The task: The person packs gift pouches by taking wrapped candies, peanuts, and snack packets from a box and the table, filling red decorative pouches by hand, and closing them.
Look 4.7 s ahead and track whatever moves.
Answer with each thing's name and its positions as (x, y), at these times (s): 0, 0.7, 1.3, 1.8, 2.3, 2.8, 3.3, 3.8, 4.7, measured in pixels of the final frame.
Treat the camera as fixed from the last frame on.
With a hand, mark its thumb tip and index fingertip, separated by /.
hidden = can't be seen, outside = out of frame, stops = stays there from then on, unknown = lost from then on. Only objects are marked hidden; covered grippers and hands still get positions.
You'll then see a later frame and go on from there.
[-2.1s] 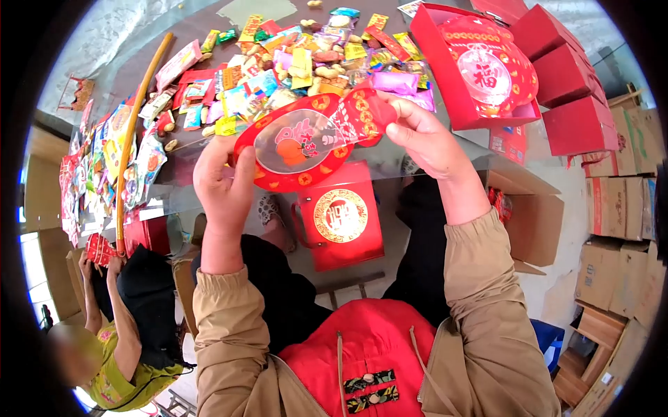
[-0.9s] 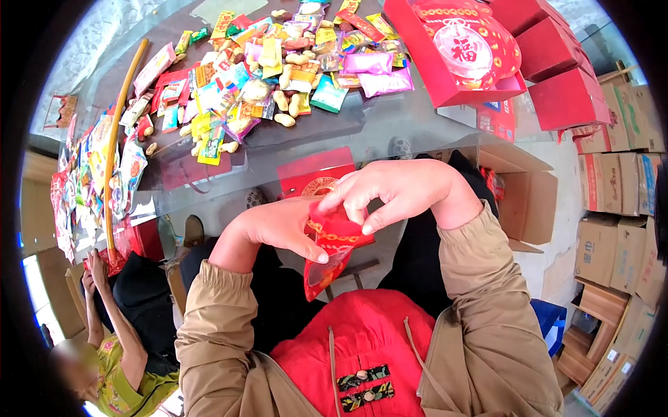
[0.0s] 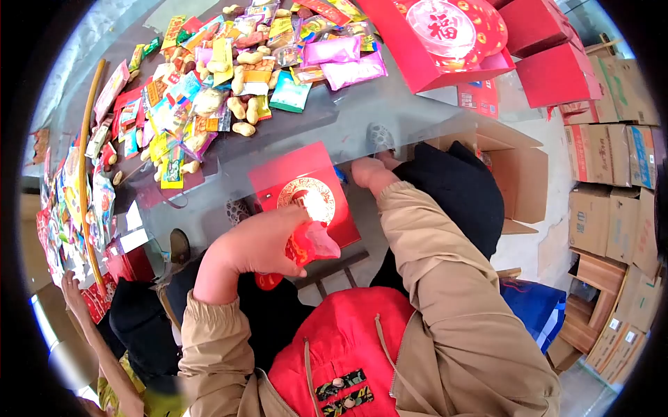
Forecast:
red decorative gift pouch: (303, 248) (308, 233) (304, 236) (280, 235) (271, 235) (269, 238) (253, 234) (269, 225) (271, 225)
handful of peanuts: (244, 115) (244, 115) (244, 115) (244, 115) (244, 115) (241, 129) (266, 134) (273, 181) hidden
left hand: (301, 270)/(309, 227) (301, 252)/(305, 210) (298, 258)/(298, 216) (285, 258)/(281, 217) (273, 263)/(284, 228) (270, 276)/(284, 226) (255, 276)/(289, 191) (263, 261)/(298, 178) (274, 263)/(304, 192)
right hand: (359, 176)/(358, 174) (343, 143)/(347, 143) (361, 135)/(359, 141) (348, 177)/(346, 192) (238, 150)/(221, 109) (241, 157)/(239, 143) (248, 119)/(243, 128) (266, 164)/(265, 169) (292, 70)/(291, 67)

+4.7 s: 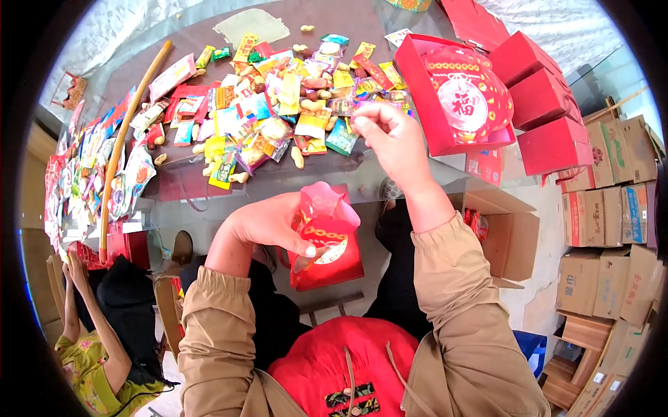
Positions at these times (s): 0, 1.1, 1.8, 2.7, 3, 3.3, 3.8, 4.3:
red decorative gift pouch: (320, 231) (292, 223) (300, 217) (308, 217) (308, 218) (310, 217) (294, 184) (301, 169)
clear-wrapped pale pastry: (274, 129) (289, 129) (304, 167) hidden hidden hidden hidden hidden
left hand: (320, 259)/(348, 214) (287, 234)/(321, 184) (281, 221)/(321, 177) (290, 202)/(326, 174) (289, 198)/(325, 173) (291, 192)/(325, 174) (250, 156)/(293, 133) (254, 146)/(284, 130)
right hand: (357, 122)/(355, 120) (281, 149)/(279, 114) (310, 162)/(301, 143) (325, 192)/(309, 170) (328, 208)/(315, 170) (327, 212)/(314, 178) (319, 145)/(321, 132) (317, 136)/(318, 135)

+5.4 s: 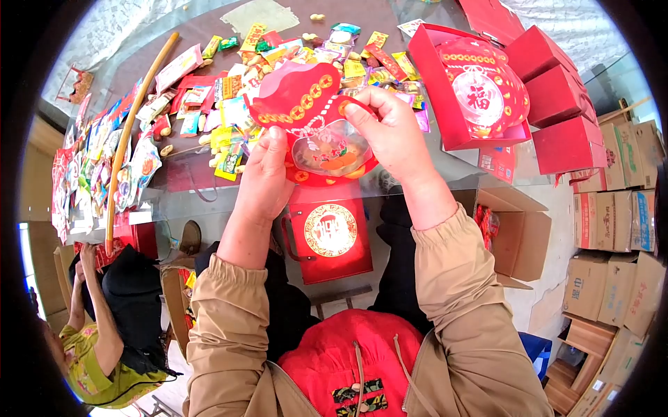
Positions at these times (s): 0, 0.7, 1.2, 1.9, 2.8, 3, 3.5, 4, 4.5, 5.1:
red decorative gift pouch: (313, 130) (319, 132) (311, 144) (318, 184) (321, 203) (327, 218) (295, 211) (311, 206) (300, 197) (302, 198)
left hand: (280, 126)/(303, 115) (326, 141)/(312, 116) (300, 137)/(285, 110) (296, 150)/(301, 132) (301, 153)/(320, 157) (304, 155)/(321, 162) (285, 172)/(325, 177) (289, 188)/(331, 172) (288, 180)/(323, 164) (283, 172)/(321, 162)
right hand: (344, 111)/(348, 116) (341, 114)/(346, 121) (349, 132)/(356, 141) (352, 135)/(333, 125) (325, 160)/(315, 137) (317, 172)/(308, 152) (317, 154)/(318, 145) (314, 145)/(315, 134) (315, 147)/(319, 135) (315, 166)/(317, 147)

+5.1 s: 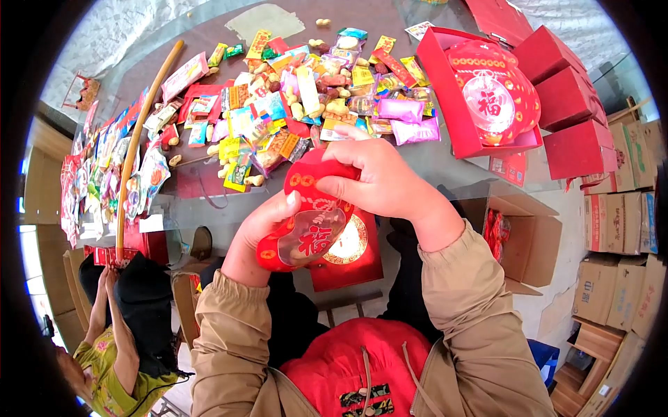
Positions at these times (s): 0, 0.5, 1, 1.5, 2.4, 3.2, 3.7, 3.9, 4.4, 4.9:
red decorative gift pouch: (310, 214) (322, 189) (324, 174) (328, 185) (344, 258) (338, 234) (340, 236) (343, 237) (338, 244) (336, 243)
pink snack packet: (416, 130) (416, 130) (416, 130) (416, 130) (416, 130) (412, 141) (401, 142) (360, 172) (339, 195) (335, 229)
left hand: (291, 190)/(329, 175) (295, 187)/(297, 183) (277, 176)/(269, 180) (291, 202)/(283, 188) (343, 272)/(365, 235) (343, 251)/(371, 206) (342, 249)/(367, 209) (347, 249)/(368, 208) (341, 249)/(363, 218) (339, 245)/(364, 215)
right hand: (323, 182)/(325, 162) (347, 158)/(349, 149) (370, 144)/(373, 147) (373, 162)/(369, 161) (364, 249)/(370, 237) (419, 157)/(428, 138) (391, 156)/(393, 138) (358, 191)/(354, 141) (350, 203)/(331, 172) (360, 210)/(352, 201)

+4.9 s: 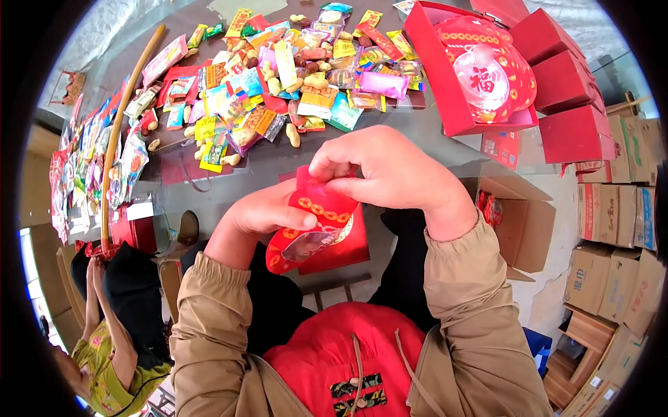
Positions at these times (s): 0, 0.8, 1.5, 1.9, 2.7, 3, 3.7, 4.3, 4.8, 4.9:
red decorative gift pouch: (311, 224) (307, 227) (307, 141) (306, 145) (303, 154) (304, 151) (302, 152) (305, 152) (306, 163) (311, 171)
pink snack packet: (303, 207) (303, 252) (294, 141) (290, 143) (283, 147) (284, 143) (284, 141) (288, 144) (283, 156) (285, 165)
left hand: (313, 226)/(343, 194) (316, 219)/(342, 200) (277, 151)/(283, 134) (270, 142)/(282, 133) (285, 152)/(280, 131) (284, 155)/(281, 136) (284, 156)/(282, 140) (287, 150)/(289, 130) (290, 162)/(293, 156) (295, 170)/(301, 158)
right hand: (336, 187)/(327, 177) (330, 228)/(335, 211) (356, 112)/(350, 116) (362, 115)/(350, 111) (342, 157)/(335, 136) (343, 151)/(337, 136) (331, 156)/(321, 130) (338, 154)/(330, 136) (339, 172)/(322, 151) (354, 183)/(340, 167)

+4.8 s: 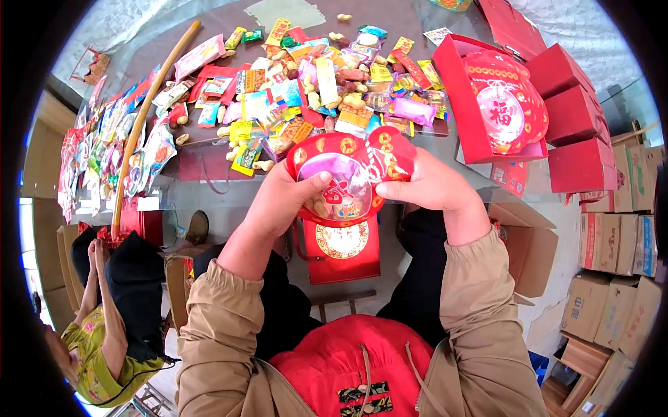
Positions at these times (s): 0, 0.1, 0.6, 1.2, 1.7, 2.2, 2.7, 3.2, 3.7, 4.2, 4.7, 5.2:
red decorative gift pouch: (344, 177) (349, 185) (354, 264) (326, 190) (318, 164) (322, 170) (322, 168) (321, 168) (320, 169) (342, 214) (336, 213) (333, 209)
pink snack packet: (330, 168) (334, 177) (345, 255) (308, 181) (295, 153) (303, 160) (302, 157) (302, 157) (303, 157) (323, 201) (316, 201) (314, 196)
orange and white snack packet: (354, 121) (354, 121) (354, 121) (341, 96) (389, 118) hidden hidden hidden hidden (348, 122) stops
left hand: (329, 174)/(330, 169) (334, 182)/(339, 172) (336, 260)/(343, 250) (298, 183)/(306, 169) (291, 159)/(296, 143) (300, 169)/(307, 154) (300, 162)/(304, 161) (297, 159)/(302, 162) (298, 157)/(303, 155) (321, 204)/(326, 196) (311, 205)/(317, 195) (308, 201)/(313, 192)
right hand: (377, 188)/(361, 167) (391, 199)/(377, 184) (333, 175)/(322, 162) (354, 112)/(350, 96) (391, 124)/(387, 110) (360, 151)/(352, 137) (368, 136)/(363, 141) (373, 138)/(383, 154) (362, 148)/(375, 165) (397, 99)/(381, 104) (326, 114)/(327, 92) (353, 107)/(349, 96)

